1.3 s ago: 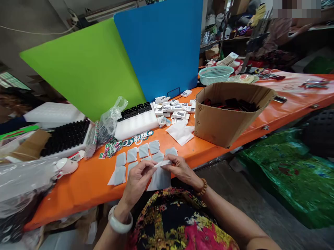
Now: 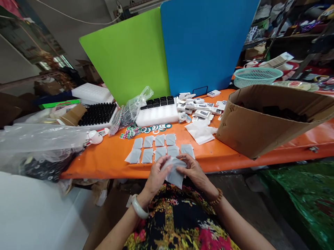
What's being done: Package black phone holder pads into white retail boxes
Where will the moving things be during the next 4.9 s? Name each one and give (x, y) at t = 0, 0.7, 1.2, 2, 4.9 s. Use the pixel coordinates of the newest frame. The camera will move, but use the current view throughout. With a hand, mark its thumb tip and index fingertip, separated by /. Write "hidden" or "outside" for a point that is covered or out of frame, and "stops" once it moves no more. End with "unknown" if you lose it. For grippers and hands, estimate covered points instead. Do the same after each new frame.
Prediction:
translucent white sleeve: (174, 172) (173, 157) (180, 137) (176, 137) (176, 137)
left hand: (172, 164)/(170, 156) (170, 154)/(172, 155) (131, 148)/(132, 149) (137, 150)/(137, 144) (121, 131)/(120, 132)
right hand: (176, 167)/(177, 158) (176, 153)/(178, 147) (181, 134)/(181, 132) (182, 135)/(181, 133) (182, 137)/(183, 136)

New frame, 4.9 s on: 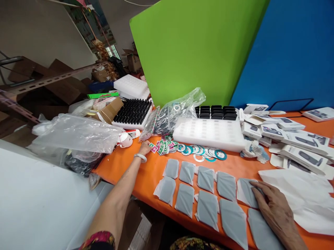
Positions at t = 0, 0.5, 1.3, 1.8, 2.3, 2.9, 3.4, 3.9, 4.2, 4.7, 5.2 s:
stack of green and pink wipe packets: hidden hidden hidden hidden hidden hidden hidden hidden (159, 143) (154, 141) (175, 157)
left hand: (153, 141)/(152, 140) (160, 152)/(158, 147) (160, 154)/(163, 140) (160, 153)/(163, 141) (161, 154)/(165, 142) (160, 152)/(165, 145) (159, 151)/(163, 149) (160, 146)/(160, 146) (160, 143)/(158, 143) (159, 143)/(157, 141) (180, 156)/(177, 151)
right hand: (253, 189)/(250, 182) (254, 189)/(250, 182) (253, 188)/(250, 182) (252, 188)/(250, 183) (253, 187)/(250, 182) (253, 188)/(251, 182) (254, 186)/(250, 181) (254, 187)/(250, 181) (254, 187)/(250, 181) (253, 187)/(250, 181) (260, 185)/(255, 178)

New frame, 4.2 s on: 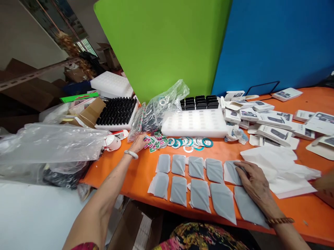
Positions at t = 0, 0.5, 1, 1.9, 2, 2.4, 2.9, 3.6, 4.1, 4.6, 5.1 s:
stack of green and pink wipe packets: (148, 141) (142, 140) (164, 153) (216, 205) (217, 206) (223, 211) (218, 205) (217, 200) (203, 196) (201, 193) (190, 193)
green and pink wipe packet: hidden hidden hidden hidden hidden hidden hidden (224, 199) (218, 169) stops
left hand: (149, 141)/(147, 141) (148, 142)/(145, 140) (168, 152)/(165, 147) (221, 201)/(214, 192) (224, 204)/(216, 193) (232, 208)/(223, 198) (222, 197)/(215, 193) (222, 194)/(217, 186) (211, 192)/(204, 186) (210, 193)/(203, 182) (195, 187)/(191, 182)
right hand: (238, 168)/(234, 163) (237, 168)/(234, 163) (242, 166)/(237, 160) (270, 175)/(269, 167) (274, 181)/(270, 172) (236, 201)/(231, 203) (245, 170)/(245, 166) (230, 188)/(227, 186) (222, 165)/(221, 163) (204, 185)/(206, 181) (201, 173)/(207, 174)

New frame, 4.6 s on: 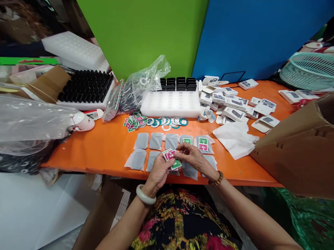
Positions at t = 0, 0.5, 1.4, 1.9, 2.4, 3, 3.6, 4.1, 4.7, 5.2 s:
stack of green and pink wipe packets: (171, 160) (162, 161) (150, 162) (142, 163) (136, 164) (131, 171) (125, 182) (128, 184) (138, 182) (149, 177)
green and pink wipe packet: hidden hidden (161, 150) (156, 142) hidden hidden (156, 141) stops
green and pink wipe packet: hidden hidden hidden hidden (148, 155) (142, 143) stops
left hand: (178, 157)/(174, 152) (166, 154)/(164, 153) (157, 155)/(154, 153) (145, 156)/(145, 154) (138, 155)/(139, 153) (131, 164)/(134, 160) (124, 173)/(128, 171) (130, 177)/(131, 173) (139, 175)/(141, 174) (154, 171)/(153, 166)
right hand: (175, 153)/(177, 151) (173, 144)/(179, 146) (158, 143)/(164, 145) (157, 138)/(157, 136) (141, 150)/(148, 149) (137, 143)/(140, 142) (136, 153)/(142, 153) (137, 157)/(139, 157) (154, 155)/(158, 156) (153, 167)/(158, 168)

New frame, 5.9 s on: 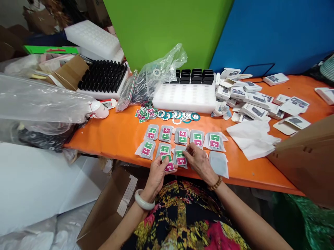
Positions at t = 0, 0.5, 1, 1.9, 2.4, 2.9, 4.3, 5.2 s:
green and pink wipe packet: hidden (183, 170) (200, 159) stops
green and pink wipe packet: hidden hidden hidden (140, 115) (138, 111) (197, 158) (218, 159) (218, 162)
left hand: (171, 156)/(171, 157) (191, 165)/(185, 165) (186, 161)/(191, 154) (143, 117)/(140, 111) (141, 114)/(137, 109) (199, 164)/(198, 153) (196, 172)/(205, 166) (179, 167)/(182, 159)
right hand: (184, 151)/(187, 153) (189, 160)/(189, 164) (207, 153)/(205, 154) (210, 151)/(209, 151) (213, 149)/(212, 150) (202, 158)/(199, 156) (223, 156)/(218, 155) (240, 154)/(237, 155)

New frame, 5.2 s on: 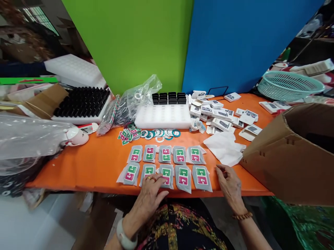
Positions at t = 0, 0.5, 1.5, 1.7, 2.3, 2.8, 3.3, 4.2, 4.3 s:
bunch of teal and white rings: (175, 133) (175, 133) (173, 127) (170, 137) (174, 168) (178, 169) (179, 169) (170, 168) (169, 169)
left hand: (164, 190)/(167, 180) (151, 140)/(152, 136) (163, 136)/(163, 132) (156, 131)/(167, 135) (174, 158)/(177, 157) (184, 163)/(182, 162) (184, 162)/(183, 163) (171, 162)/(168, 163) (170, 163)/(167, 164)
right hand: (217, 166)/(216, 167) (178, 138)/(178, 135) (177, 129)/(173, 128) (173, 135)/(170, 132) (175, 159)/(179, 161) (195, 153)/(198, 154) (199, 149)/(200, 151) (182, 151)/(185, 151) (181, 151)/(184, 152)

